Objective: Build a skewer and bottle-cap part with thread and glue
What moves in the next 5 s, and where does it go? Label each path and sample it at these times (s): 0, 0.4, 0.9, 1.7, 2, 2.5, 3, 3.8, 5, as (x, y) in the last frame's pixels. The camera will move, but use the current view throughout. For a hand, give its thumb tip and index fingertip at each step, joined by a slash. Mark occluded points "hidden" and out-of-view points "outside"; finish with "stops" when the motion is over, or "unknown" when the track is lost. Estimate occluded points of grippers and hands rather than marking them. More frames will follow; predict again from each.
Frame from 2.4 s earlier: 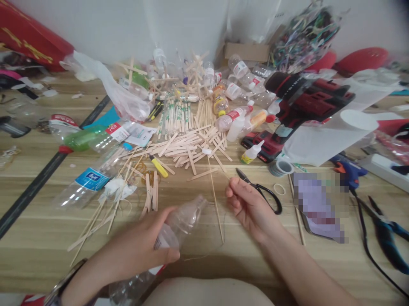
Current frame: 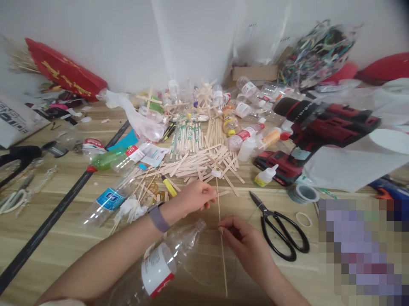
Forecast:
wooden skewer with white bottle cap: (221, 233) (220, 237) (229, 246) (222, 244) (224, 242) (227, 240) (226, 238) (228, 241) (236, 236)
thin pale thread: (230, 279) (216, 245) (236, 260) (233, 256) (233, 254) (232, 256) (231, 256) (226, 258) (226, 265)
left hand: (217, 193)/(216, 203) (221, 175)/(222, 180) (220, 199)/(226, 196) (208, 198)/(203, 210) (218, 204)/(211, 213) (221, 206)/(220, 213) (220, 208)/(217, 214) (224, 214)/(220, 219) (227, 204)/(225, 211)
right hand: (219, 227)/(218, 230) (216, 239)/(216, 245) (235, 215)/(234, 217) (217, 218)/(215, 220) (222, 212)/(224, 215) (223, 211)/(217, 211) (226, 210)/(228, 219) (228, 212)/(231, 221) (240, 208)/(231, 205)

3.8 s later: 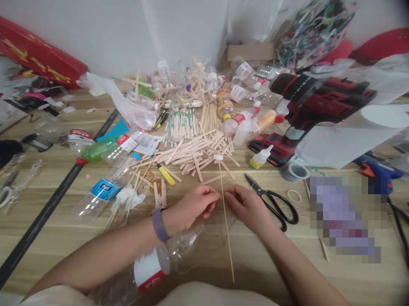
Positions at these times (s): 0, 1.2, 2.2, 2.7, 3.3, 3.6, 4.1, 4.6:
wooden skewer with white bottle cap: (226, 218) (233, 216) (235, 217) (235, 221) (230, 223) (228, 223) (231, 219) (229, 220)
left hand: (220, 195)/(217, 200) (224, 186)/(221, 193) (228, 185)/(224, 194) (230, 186)/(218, 193) (229, 191)/(221, 195) (227, 192)/(221, 197) (232, 190)/(227, 196) (232, 187)/(228, 194)
right hand: (225, 193)/(227, 201) (236, 189)/(227, 187) (232, 189)/(228, 183) (226, 199)/(216, 197) (225, 209)/(214, 204) (221, 209)/(212, 208) (226, 191)/(222, 187) (222, 192)/(225, 200)

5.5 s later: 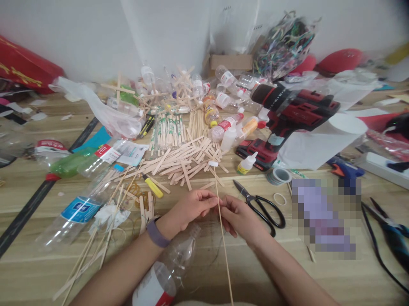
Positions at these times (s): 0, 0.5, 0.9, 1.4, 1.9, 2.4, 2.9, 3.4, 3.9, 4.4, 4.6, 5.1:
wooden skewer with white bottle cap: (222, 234) (221, 233) (219, 231) (220, 222) (223, 221) (228, 227) (227, 231) (232, 232) (233, 244) (230, 242) (232, 242) (235, 243)
left hand: (223, 199)/(220, 205) (224, 197)/(215, 203) (222, 199)/(215, 208) (215, 191)/(214, 201) (215, 191)/(216, 200) (219, 195)/(217, 207) (216, 194)/(217, 205) (217, 194)/(214, 204) (225, 202)/(217, 213) (223, 202)/(210, 209) (224, 202)/(211, 206) (228, 206)/(215, 211)
right hand: (216, 210)/(222, 212) (221, 199)/(225, 203) (221, 196)/(224, 201) (214, 204)/(217, 208) (214, 206)/(217, 213) (217, 201)/(219, 210) (215, 206)/(217, 215) (219, 205)/(223, 211) (220, 202)/(220, 205) (223, 203)/(215, 200) (222, 204)/(214, 202) (221, 203)/(212, 204)

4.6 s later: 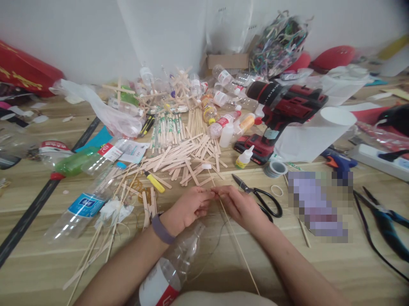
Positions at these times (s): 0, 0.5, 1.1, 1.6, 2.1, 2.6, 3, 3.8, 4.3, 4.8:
wooden skewer with white bottle cap: (232, 229) (235, 230) (233, 229) (233, 232) (232, 231) (225, 229) stops
left hand: (223, 193)/(211, 198) (227, 196)/(215, 202) (221, 189)/(213, 193) (221, 194)/(220, 203) (218, 190)/(216, 199) (213, 195)/(212, 202) (213, 192)/(212, 199) (213, 195)/(214, 198) (217, 189)/(213, 195) (221, 189)/(213, 196)
right hand: (222, 195)/(214, 194) (220, 194)/(212, 196) (217, 196)/(219, 204) (220, 189)/(218, 193) (221, 189)/(220, 193) (217, 193)/(218, 200) (217, 196)/(214, 201) (219, 194)/(218, 198) (219, 194)/(216, 195) (225, 185)/(225, 187)

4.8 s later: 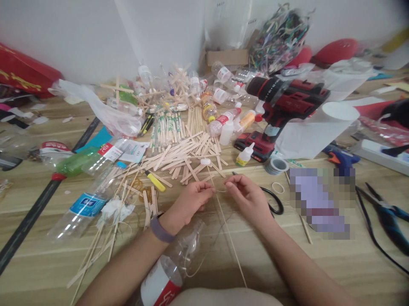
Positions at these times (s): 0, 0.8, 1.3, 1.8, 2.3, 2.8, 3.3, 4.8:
left hand: (222, 187)/(213, 194) (215, 192)/(215, 194) (216, 193)/(217, 196) (217, 193)/(217, 196) (216, 193)/(218, 196) (212, 196)/(215, 195) (208, 194)/(211, 195) (217, 185)/(216, 188)
right hand: (226, 183)/(226, 185) (232, 178)/(235, 187) (235, 179)/(237, 189) (232, 182)/(235, 193) (231, 182)/(235, 193) (233, 180)/(234, 190) (232, 177)/(235, 186) (224, 182)/(225, 191)

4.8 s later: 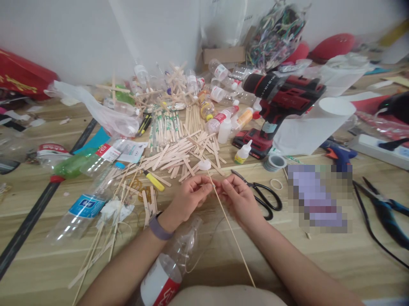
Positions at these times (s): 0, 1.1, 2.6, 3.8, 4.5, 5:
wooden skewer with white bottle cap: (229, 224) (231, 218) (219, 227) stops
left hand: (215, 183)/(215, 186) (210, 187)/(207, 194) (215, 193)/(215, 197) (216, 190)/(213, 194) (211, 190)/(214, 195) (215, 189)/(211, 194)
right hand: (222, 180)/(224, 189) (211, 194)/(223, 207) (220, 185)/(218, 187) (216, 190)/(215, 194) (218, 192)/(217, 195) (218, 189)/(214, 192)

